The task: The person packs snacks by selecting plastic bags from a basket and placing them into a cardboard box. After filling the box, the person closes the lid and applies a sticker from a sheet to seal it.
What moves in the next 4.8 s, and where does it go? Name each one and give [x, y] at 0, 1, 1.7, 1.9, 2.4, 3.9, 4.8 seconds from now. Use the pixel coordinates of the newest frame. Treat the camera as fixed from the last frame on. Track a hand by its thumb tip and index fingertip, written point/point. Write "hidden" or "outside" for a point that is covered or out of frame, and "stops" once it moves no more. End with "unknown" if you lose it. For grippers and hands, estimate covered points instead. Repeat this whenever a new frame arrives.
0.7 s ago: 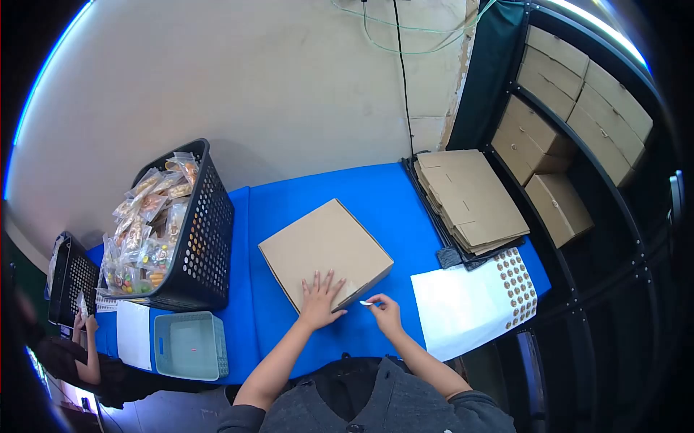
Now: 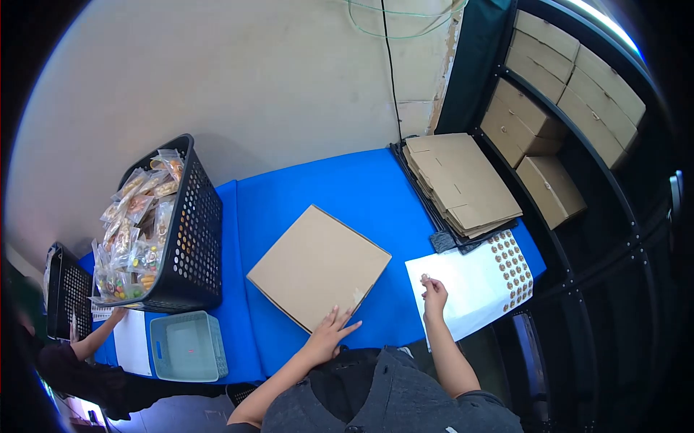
small round sticker: [425, 279] [362, 302] stops
left hand: [337, 346]/[360, 324] [357, 312]/[353, 285] [356, 316]/[357, 300] [360, 315]/[359, 299] [364, 304]/[358, 297] [363, 301]/[358, 292] [362, 303]/[359, 290]
right hand: [425, 278]/[424, 281] [366, 298]/[374, 294] [365, 301]/[372, 294] [367, 301]/[372, 295] [369, 303]/[372, 298] stops

